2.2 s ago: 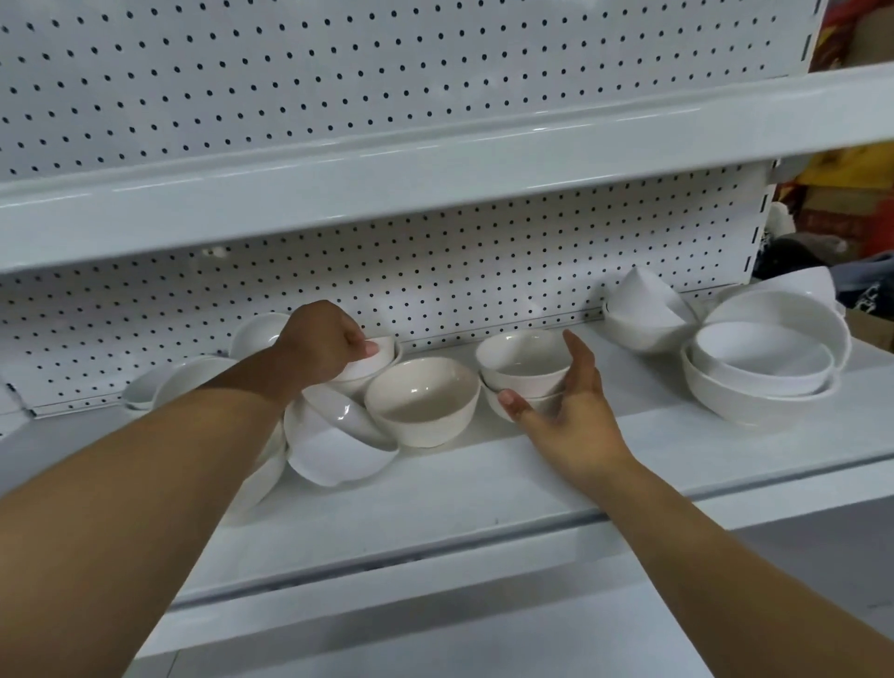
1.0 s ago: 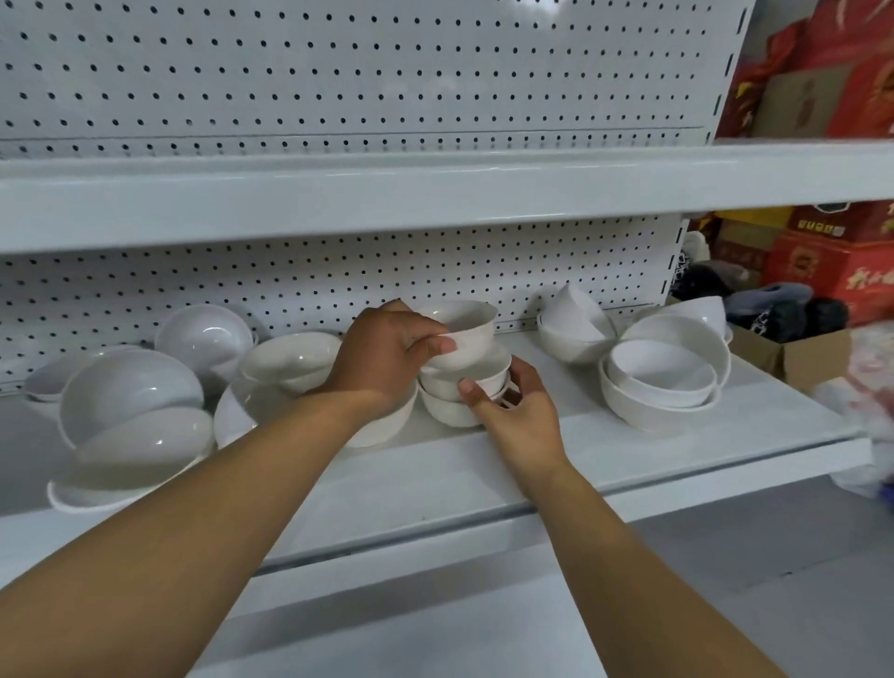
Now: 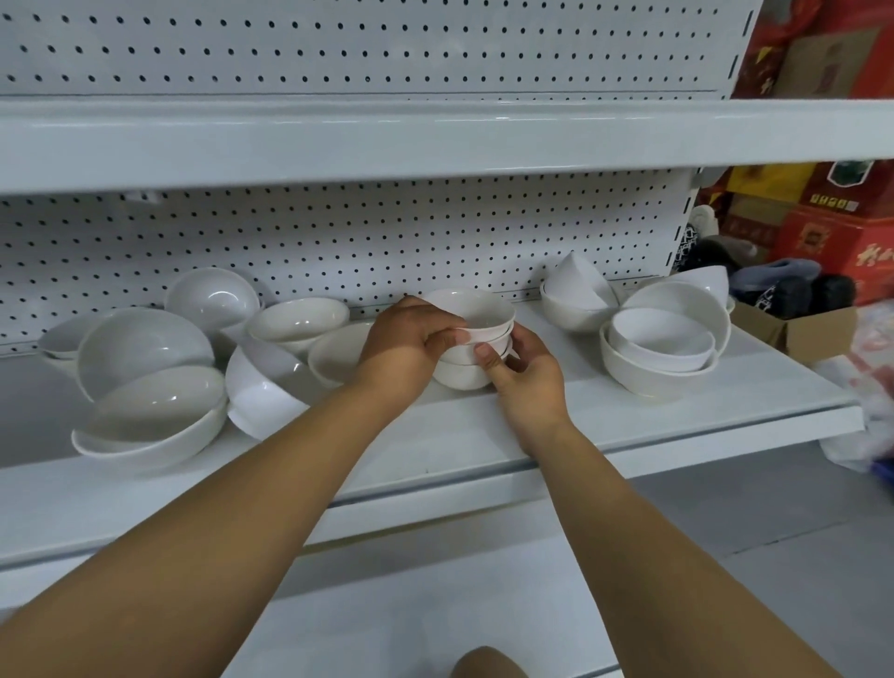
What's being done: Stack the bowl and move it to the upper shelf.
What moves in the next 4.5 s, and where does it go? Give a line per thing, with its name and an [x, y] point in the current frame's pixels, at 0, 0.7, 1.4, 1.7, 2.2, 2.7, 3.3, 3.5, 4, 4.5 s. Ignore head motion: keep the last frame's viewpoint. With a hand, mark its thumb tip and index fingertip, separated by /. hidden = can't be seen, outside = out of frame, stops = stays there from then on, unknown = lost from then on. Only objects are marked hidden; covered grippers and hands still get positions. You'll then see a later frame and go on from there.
small white bowl: [211, 302] [211, 302] [211, 302] [211, 302] [214, 303] [165, 239] outside outside outside outside
small white bowl: [70, 335] [70, 335] [70, 335] [70, 335] [70, 335] [70, 335] [70, 335] [70, 335] [70, 335] [48, 342]
left hand: [457, 336]/[461, 324] [313, 288]/[319, 290] [39, 388]/[58, 374] [40, 384]/[70, 372] [14, 384]/[63, 372] [6, 377]/outside [37, 433]/outside outside outside outside
right hand: [476, 347]/[497, 322] [465, 346]/[516, 320] [202, 310]/[221, 303] [193, 278]/[222, 264] [223, 273]/[253, 278] [210, 216]/[229, 241] [31, 346]/[48, 360] [4, 305]/[35, 326] [36, 306]/[74, 315] [48, 365]/[77, 360]

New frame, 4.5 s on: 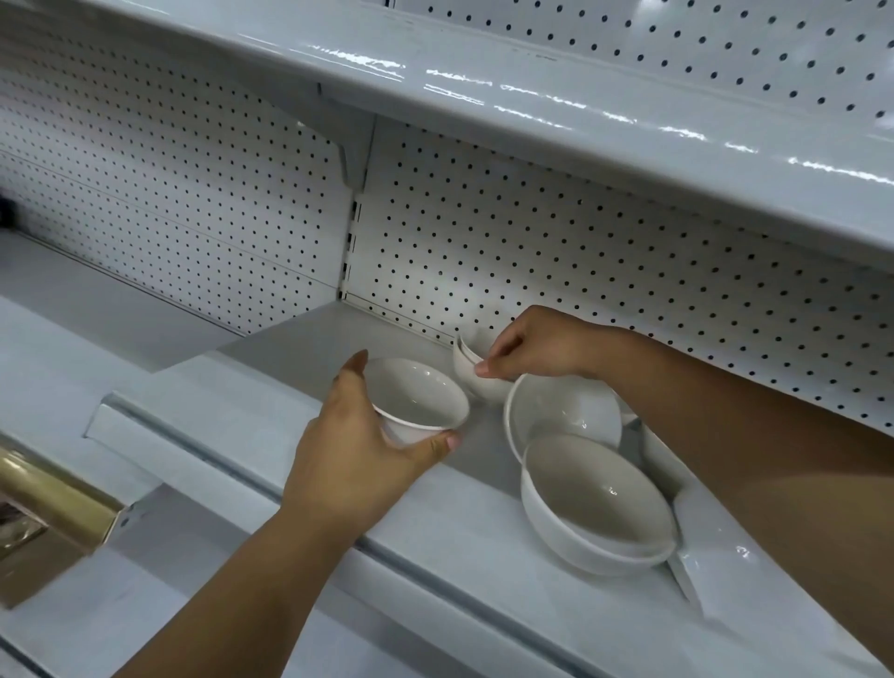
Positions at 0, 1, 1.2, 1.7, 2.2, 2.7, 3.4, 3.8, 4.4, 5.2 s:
small white bowl: [415, 400] [411, 437] [411, 437] [411, 437] [411, 437] [411, 437] [411, 442] [490, 546] outside outside
small white bowl: [482, 348] [479, 292] [432, 332] [413, 386] [417, 381] [422, 384] [425, 392] [522, 486] outside outside
left hand: [461, 435]/[362, 344] [464, 416]/[360, 340] [358, 355]/[355, 350] [346, 360]/[367, 402] [367, 364]/[381, 384] [365, 364]/[373, 402] [378, 378]/[388, 394] [473, 500]/[454, 464] outside outside
right hand: [475, 369]/[492, 375] [511, 272]/[513, 279] [468, 320]/[469, 324] [434, 401]/[438, 401] [430, 431]/[435, 426] [438, 420]/[454, 407] [412, 436]/[444, 420] [521, 555]/[557, 470] outside outside

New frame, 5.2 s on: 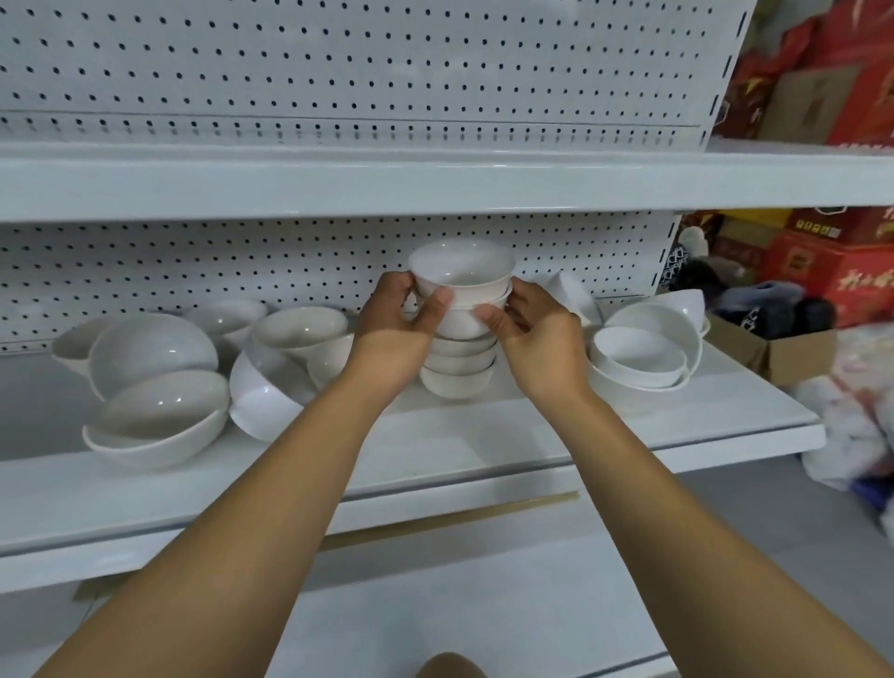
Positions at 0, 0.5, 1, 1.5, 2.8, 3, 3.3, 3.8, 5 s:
small white bowl: [460, 344] [460, 344] [460, 344] [454, 353] [462, 351] [462, 351] [462, 352] [467, 367] [706, 492]
nested pair of small white bowls: [458, 375] [458, 375] [458, 375] [458, 375] [462, 375] [461, 375] [463, 377] [468, 397] [699, 527]
small white bowl: [462, 316] [454, 328] [455, 329] [459, 330] [466, 327] [469, 328] [469, 328] [470, 343] [756, 457]
small white bowl: [462, 271] [453, 297] [456, 295] [460, 295] [460, 297] [461, 297] [460, 296] [463, 307] [755, 425]
left hand: [447, 286]/[426, 287] [436, 313]/[416, 316] [434, 321]/[418, 317] [440, 317]/[414, 285] [456, 352]/[421, 276] [452, 331]/[433, 295] [452, 331]/[426, 288] [455, 357]/[420, 291] [736, 443]/[684, 379]
right hand: [478, 305]/[492, 292] [461, 333]/[492, 299] [465, 327]/[493, 313] [463, 326]/[485, 326] [445, 388]/[486, 338] [444, 388]/[485, 337] [442, 388]/[485, 337] [446, 415]/[487, 355] [659, 545]/[761, 477]

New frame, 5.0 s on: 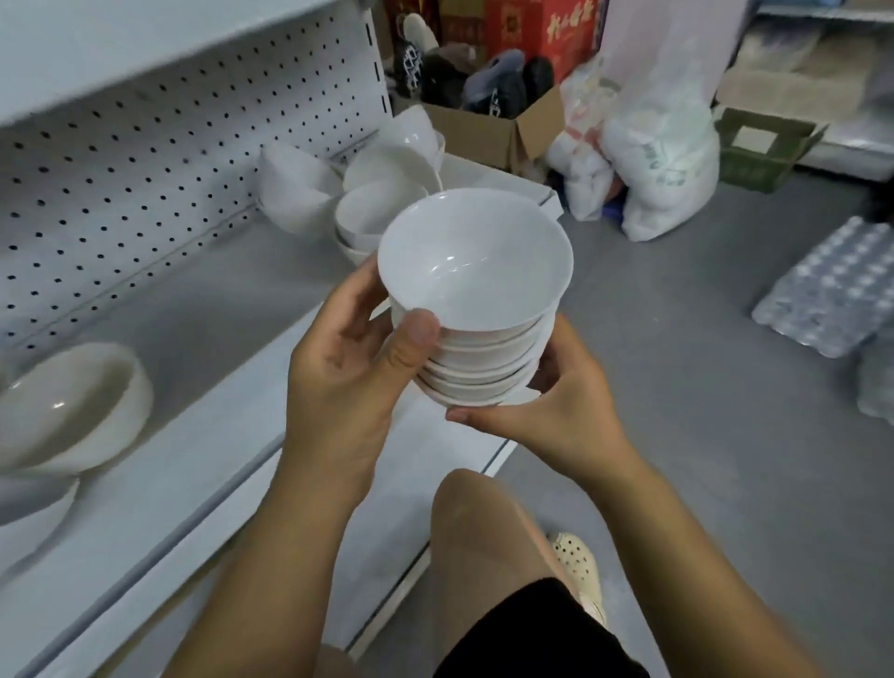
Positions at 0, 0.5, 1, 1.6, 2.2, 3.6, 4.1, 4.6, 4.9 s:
small white bowl: [472, 335] [716, 213] outside outside outside outside outside outside outside
nested pair of small white bowls: [475, 372] [714, 245] outside outside outside outside outside outside outside
small white bowl: [474, 308] [755, 138] outside outside outside outside outside outside outside
small white bowl: [475, 263] [765, 84] outside outside outside outside outside outside outside
left hand: [442, 317]/[398, 250] outside/[655, 69] outside outside outside outside outside outside outside
right hand: [454, 405]/[507, 294] [651, 298]/[778, 192] outside outside outside outside outside outside outside

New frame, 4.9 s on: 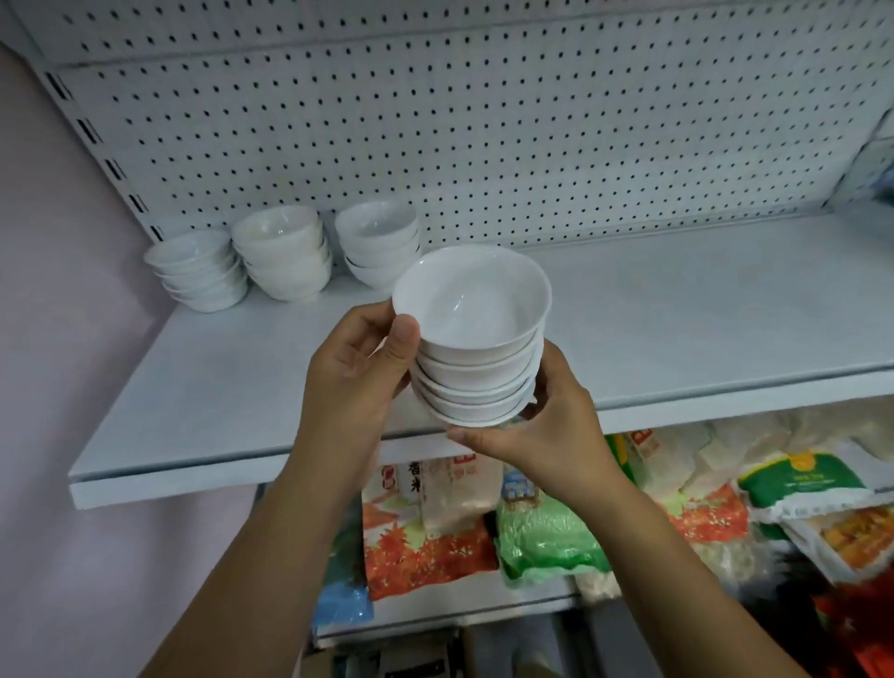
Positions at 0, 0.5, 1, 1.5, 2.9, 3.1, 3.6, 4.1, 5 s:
small white bowl: [475, 368] [496, 290] [484, 258] [468, 235] hidden hidden hidden hidden hidden
nested pair of small white bowls: [476, 401] [501, 314] [488, 275] [471, 252] hidden hidden hidden hidden hidden
small white bowl: [475, 344] [493, 274] [481, 242] [465, 220] hidden hidden hidden hidden hidden
small white bowl: [472, 302] [488, 246] [473, 214] [459, 195] hidden hidden hidden hidden hidden
left hand: [417, 315]/[417, 313] [459, 251]/[454, 258] [442, 242]/[427, 235] [427, 333]/[392, 339] unknown
right hand: [451, 434]/[503, 330] [483, 333]/[490, 287] [475, 292]/[502, 248] [449, 273]/[488, 240] outside unknown

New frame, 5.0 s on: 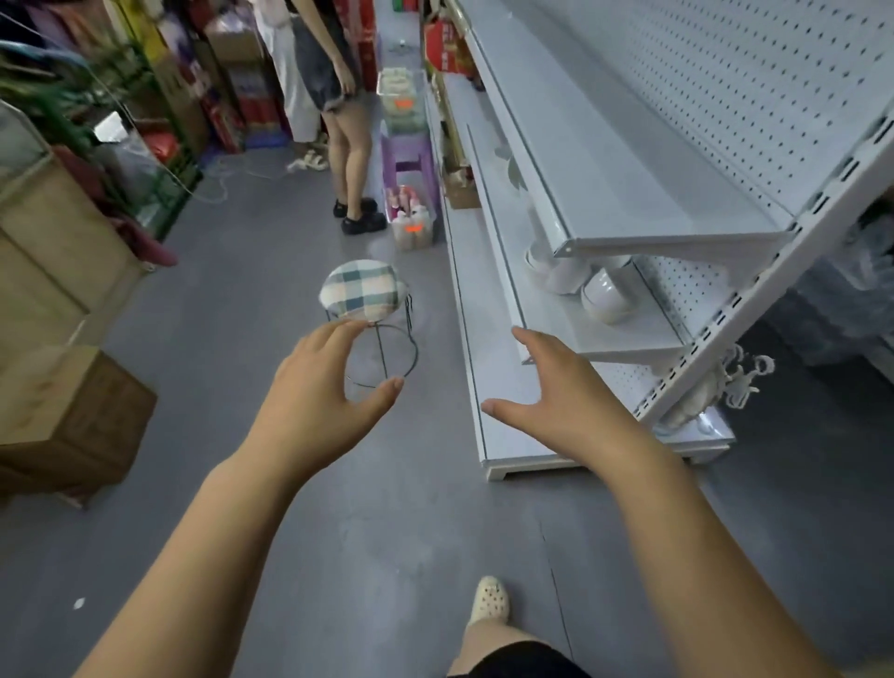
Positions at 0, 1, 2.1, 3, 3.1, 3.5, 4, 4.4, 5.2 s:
wide cream bowl: hidden hidden hidden [508, 158] [508, 158] [508, 158] [508, 158] [508, 158] [486, 160]
left hand: [398, 380]/[366, 318] [347, 158]/[344, 129] [463, 188]/[478, 177] [485, 207]/[494, 204] [484, 206]/[493, 204] [484, 179]/[493, 178] [495, 164]/[501, 148] [500, 166]/[501, 157] [476, 172]/[476, 161]
right hand: [484, 400]/[512, 323] [395, 196]/[433, 173] [473, 217]/[502, 214] [493, 219]/[511, 224] [494, 215]/[510, 223] [494, 199]/[516, 206] [512, 182]/[534, 186] [521, 193]/[535, 198] [520, 185]/[526, 187]

